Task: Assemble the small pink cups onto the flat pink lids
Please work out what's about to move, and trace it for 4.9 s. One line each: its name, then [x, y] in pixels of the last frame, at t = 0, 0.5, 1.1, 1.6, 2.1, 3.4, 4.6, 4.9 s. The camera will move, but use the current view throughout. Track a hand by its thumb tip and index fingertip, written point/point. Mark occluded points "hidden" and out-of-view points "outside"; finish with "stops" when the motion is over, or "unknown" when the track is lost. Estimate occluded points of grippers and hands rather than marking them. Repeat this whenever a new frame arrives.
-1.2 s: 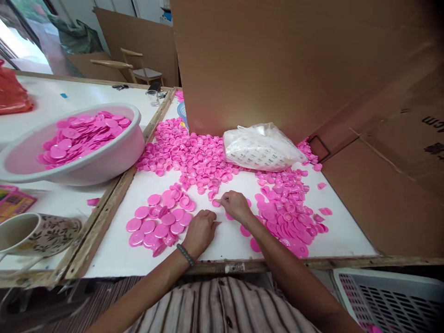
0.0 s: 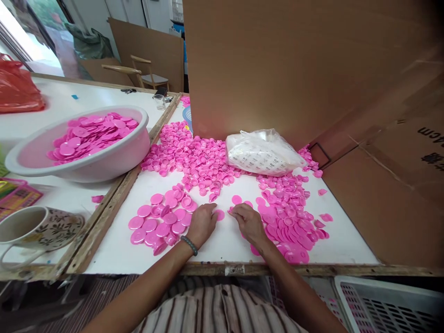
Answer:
small pink cup: [231, 211] [218, 212] [221, 213] hidden hidden hidden hidden hidden
flat pink lid: [237, 200] [237, 200] [237, 200] [237, 200] [237, 200] [233, 200] [218, 203] [218, 205]
left hand: [217, 212]/[217, 206] [216, 217]/[215, 203] [218, 219]/[218, 209] [220, 217]/[215, 215] [225, 221]/[215, 217] [200, 226]/[203, 219] [216, 213]/[214, 205] [215, 210]/[214, 204]
right hand: [233, 211]/[231, 215] [225, 214]/[220, 219] [224, 213]/[220, 215] [221, 226]/[217, 216] [221, 227]/[219, 215] [227, 202]/[229, 199] [221, 198]/[222, 202] [222, 204]/[217, 208]

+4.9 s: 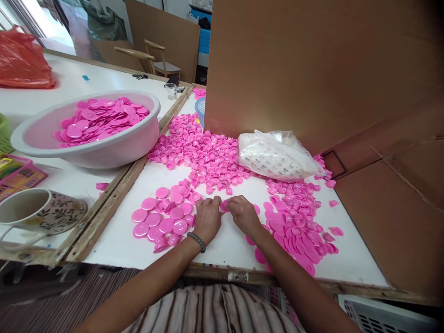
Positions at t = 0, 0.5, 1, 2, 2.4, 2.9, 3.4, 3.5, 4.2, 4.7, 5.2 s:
flat pink lid: [225, 206] [224, 209] [232, 224] [232, 226] [228, 228] hidden hidden hidden hidden hidden hidden
flat pink lid: hidden hidden [242, 204] [242, 204] [242, 204] [242, 204] [227, 210] [228, 210] [226, 212] [225, 212] [230, 214]
small pink cup: hidden hidden hidden hidden [230, 192] [231, 190] [229, 208] [230, 207] [227, 209] [226, 210] [230, 211]
left hand: [221, 211]/[221, 205] [223, 211]/[223, 205] [230, 219]/[226, 216] [230, 227]/[223, 220] [226, 225]/[221, 219] [215, 224]/[218, 223] [229, 213]/[226, 207] [227, 212]/[226, 207] [225, 211]/[225, 199] [219, 213]/[224, 200] [227, 215]/[228, 208]
right hand: [230, 206]/[224, 209] [232, 210]/[227, 215] [233, 226]/[229, 217] [230, 234]/[231, 228] [228, 231]/[227, 224] [231, 192]/[236, 199] [235, 210]/[231, 216] [236, 212]/[231, 218] [234, 214]/[230, 219] [232, 215]/[228, 219] [233, 211]/[230, 216]

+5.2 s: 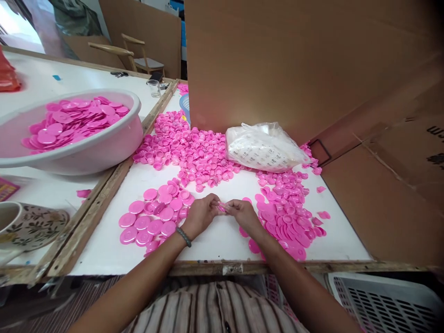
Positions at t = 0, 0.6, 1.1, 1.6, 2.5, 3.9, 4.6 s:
flat pink lid: [221, 209] [224, 218] [226, 217] [224, 215] hidden hidden hidden
flat pink lid: hidden hidden hidden hidden [215, 210] [215, 208] [228, 218]
small pink cup: hidden hidden hidden hidden [199, 188] [216, 205] [227, 213]
left hand: [219, 211]/[219, 203] [223, 215]/[218, 211] [220, 220]/[219, 214] [222, 220]/[216, 214] [205, 222]/[212, 216] [213, 210]/[214, 194] [226, 215]/[224, 212]
right hand: [225, 206]/[222, 211] [223, 220]/[221, 214] [223, 221]/[226, 213] [222, 222]/[222, 214] [200, 191]/[200, 191] [222, 211]/[217, 214] [229, 220]/[224, 212]

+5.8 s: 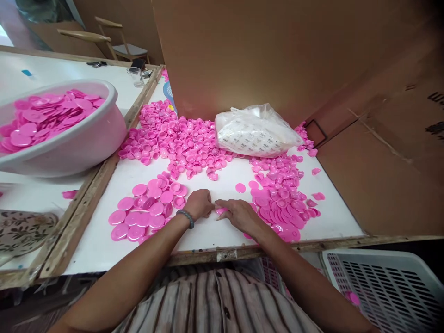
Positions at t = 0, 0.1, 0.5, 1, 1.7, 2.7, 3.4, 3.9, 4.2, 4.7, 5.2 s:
flat pink lid: hidden hidden hidden [237, 214] [221, 194] [217, 193] [218, 202] [219, 201] [219, 202] [216, 202] [209, 209]
small pink cup: hidden hidden hidden hidden [214, 175] [218, 190] [218, 197] hidden hidden hidden hidden
left hand: [216, 208]/[211, 205] [217, 209]/[211, 204] [220, 208]/[210, 204] [227, 215]/[226, 210] [215, 203]/[211, 195] [217, 197]/[215, 191] [218, 199]/[212, 198] [217, 199]/[212, 198] [217, 203]/[211, 199] [212, 201]/[208, 197] [209, 204]/[206, 202]
right hand: [221, 213]/[214, 206] [222, 214]/[214, 205] [221, 210]/[216, 204] [240, 216]/[236, 210] [217, 178]/[215, 178] [225, 194]/[222, 199] [219, 203]/[216, 198] [216, 204]/[216, 197] [217, 206]/[218, 203] [213, 206]/[216, 205] [210, 209]/[211, 209]

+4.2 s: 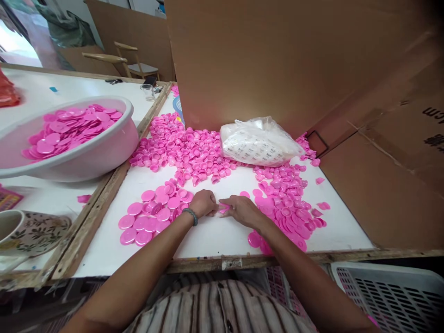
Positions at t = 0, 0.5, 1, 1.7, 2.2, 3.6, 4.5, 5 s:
flat pink lid: [223, 209] [220, 209] [214, 216] hidden hidden hidden hidden hidden
flat pink lid: hidden hidden hidden [227, 198] [227, 197] [226, 199] [224, 209] [224, 208]
small pink cup: hidden hidden hidden [214, 179] [223, 186] [225, 196] hidden hidden
left hand: [222, 210]/[216, 206] [217, 208]/[213, 204] [214, 211]/[211, 209] [207, 217]/[207, 218] [228, 206]/[225, 199] [224, 200]/[224, 193] [227, 204]/[218, 202] [224, 208]/[218, 203]
right hand: [222, 213]/[222, 210] [217, 213]/[220, 212] [215, 216]/[216, 216] [226, 186]/[222, 185] [227, 184]/[227, 189] [236, 200]/[229, 204] [224, 210]/[222, 204] [224, 209]/[222, 205]

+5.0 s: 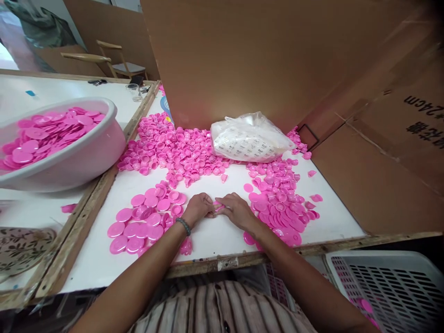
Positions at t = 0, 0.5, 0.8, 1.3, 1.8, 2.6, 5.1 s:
flat pink lid: hidden hidden hidden [250, 222] [232, 216] stops
left hand: [218, 208]/[212, 204] [219, 206]/[211, 203] [216, 205]/[211, 203] [226, 213]/[225, 205] [212, 217]/[211, 215] [205, 223]/[202, 221] unknown
right hand: [218, 209]/[216, 205] [218, 208]/[216, 203] [217, 210]/[216, 206] [243, 225]/[242, 210] [188, 185]/[183, 176] [172, 186]/[161, 181] [229, 221]/[227, 221]

